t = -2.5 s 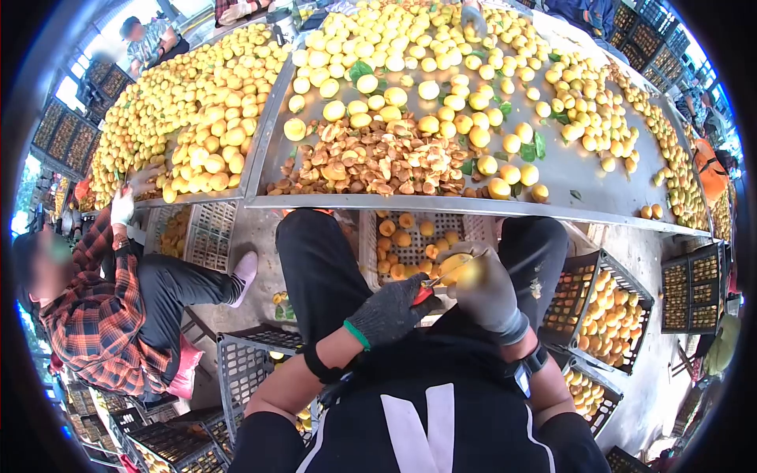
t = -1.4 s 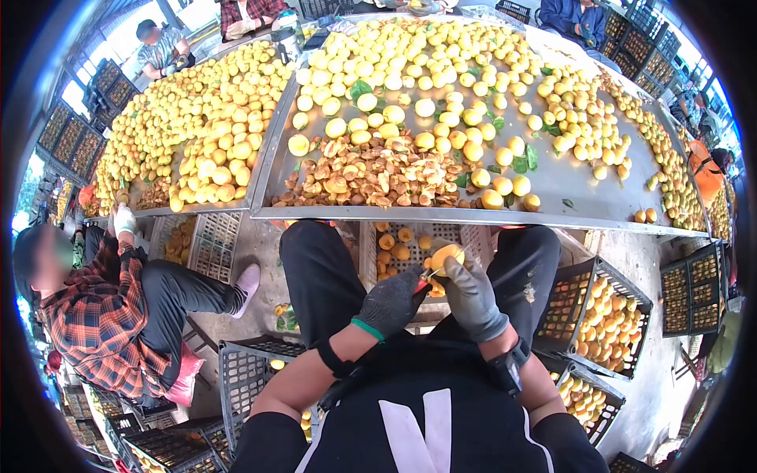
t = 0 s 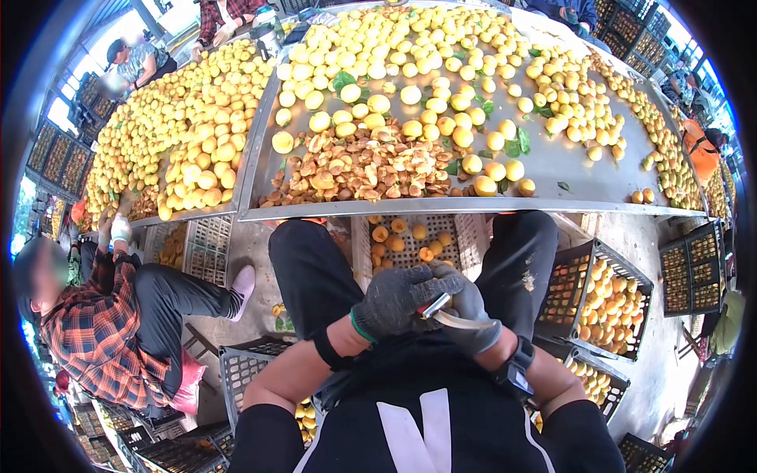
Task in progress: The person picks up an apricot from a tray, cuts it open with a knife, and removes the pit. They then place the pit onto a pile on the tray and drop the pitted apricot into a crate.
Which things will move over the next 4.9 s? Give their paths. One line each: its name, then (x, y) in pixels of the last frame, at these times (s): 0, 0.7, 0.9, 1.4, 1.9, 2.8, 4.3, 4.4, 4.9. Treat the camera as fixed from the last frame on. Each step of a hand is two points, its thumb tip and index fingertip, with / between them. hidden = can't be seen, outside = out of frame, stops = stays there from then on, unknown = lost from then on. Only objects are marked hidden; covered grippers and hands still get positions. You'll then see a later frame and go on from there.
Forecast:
red-handled curved knife: (439, 311) (382, 229) (369, 227) (357, 226) (364, 232) (359, 242) (344, 258) (338, 256) (348, 256)
yellow-orange apricot: hidden (416, 257) (400, 254) (440, 282) (419, 317) (425, 316) (427, 306) stops
left hand: (439, 317)/(460, 286) (397, 233)/(417, 245) (384, 226)/(408, 235) (390, 236)/(398, 217) (407, 253)/(420, 237) (391, 234)/(390, 231) (385, 253)/(380, 247) (380, 248)/(375, 248) (385, 245)/(382, 248)
right hand: (416, 307)/(417, 281) (443, 248)/(439, 235) (453, 233)/(450, 222) (437, 277)/(423, 275) (414, 301)/(398, 308) (425, 297)/(408, 297) (418, 318)/(411, 291) stops

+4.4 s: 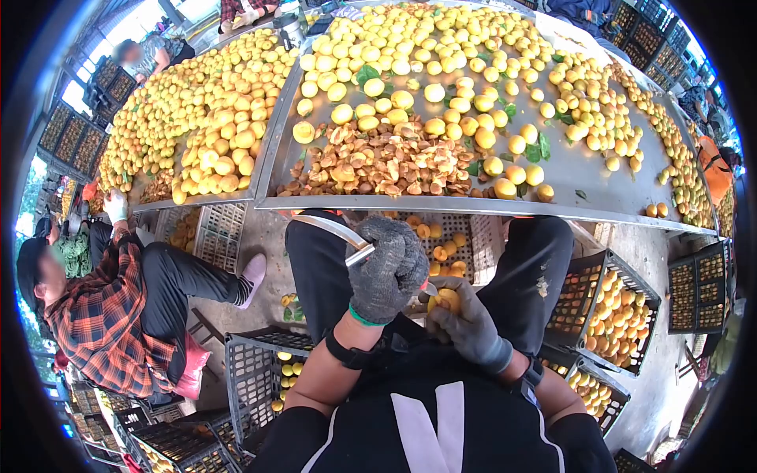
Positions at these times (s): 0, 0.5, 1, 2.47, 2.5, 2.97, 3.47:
red-handled curved knife: (362, 250) (371, 250) (378, 248) (345, 252) (346, 250) (349, 239) (355, 234)
yellow-orange apricot: (445, 303) (446, 306) (444, 317) (431, 268) (432, 267) hidden hidden
left hand: (405, 244)/(399, 243) (410, 241)/(406, 244) (415, 240)/(418, 244) (334, 222)/(346, 229) (334, 223)/(347, 230) (351, 223)/(359, 235) (375, 231)/(383, 234)
right hand: (434, 315)/(430, 288) (434, 314)/(435, 289) (439, 321)/(435, 291) (448, 247)/(440, 247) (446, 250)/(437, 252) (469, 153)/(468, 140) (431, 101)/(431, 82)

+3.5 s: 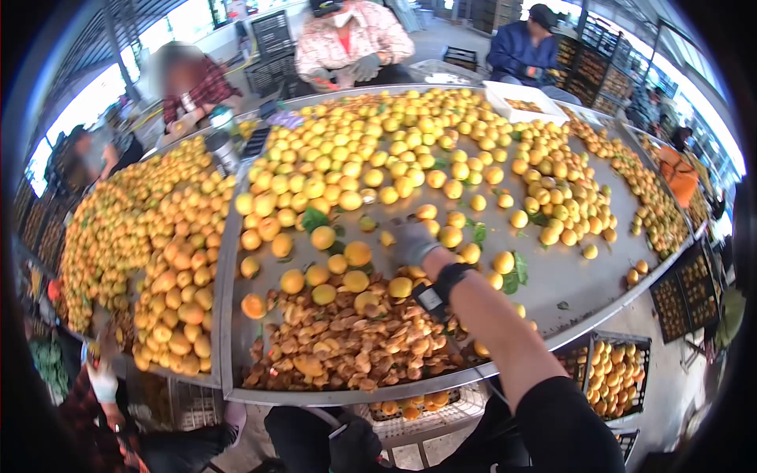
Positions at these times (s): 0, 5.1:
red-handled curved knife: (338, 430) (379, 438)
left hand: (357, 423)/(366, 426) outside
right hand: (391, 250)/(388, 222) outside

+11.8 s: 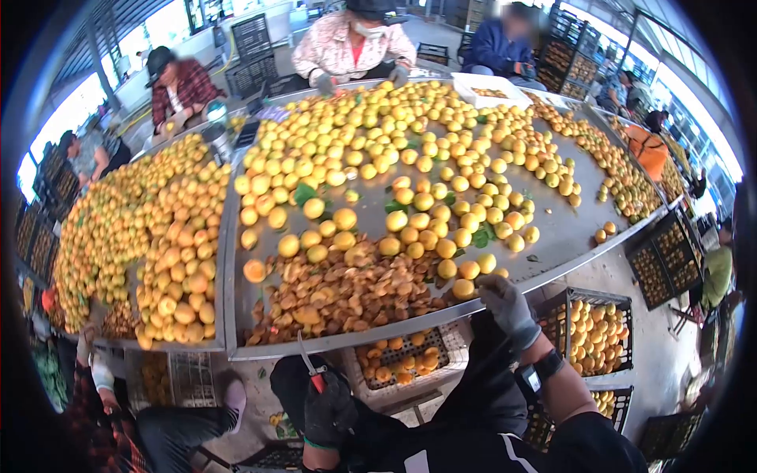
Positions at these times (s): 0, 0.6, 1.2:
red-handled curved knife: (315, 374) (358, 358) (350, 370)
left hand: (333, 386)/(330, 382) (363, 364)/(372, 369) (363, 385)/(371, 398)
right hand: (480, 295)/(477, 286) (440, 227)/(437, 213) (450, 242)/(451, 223)

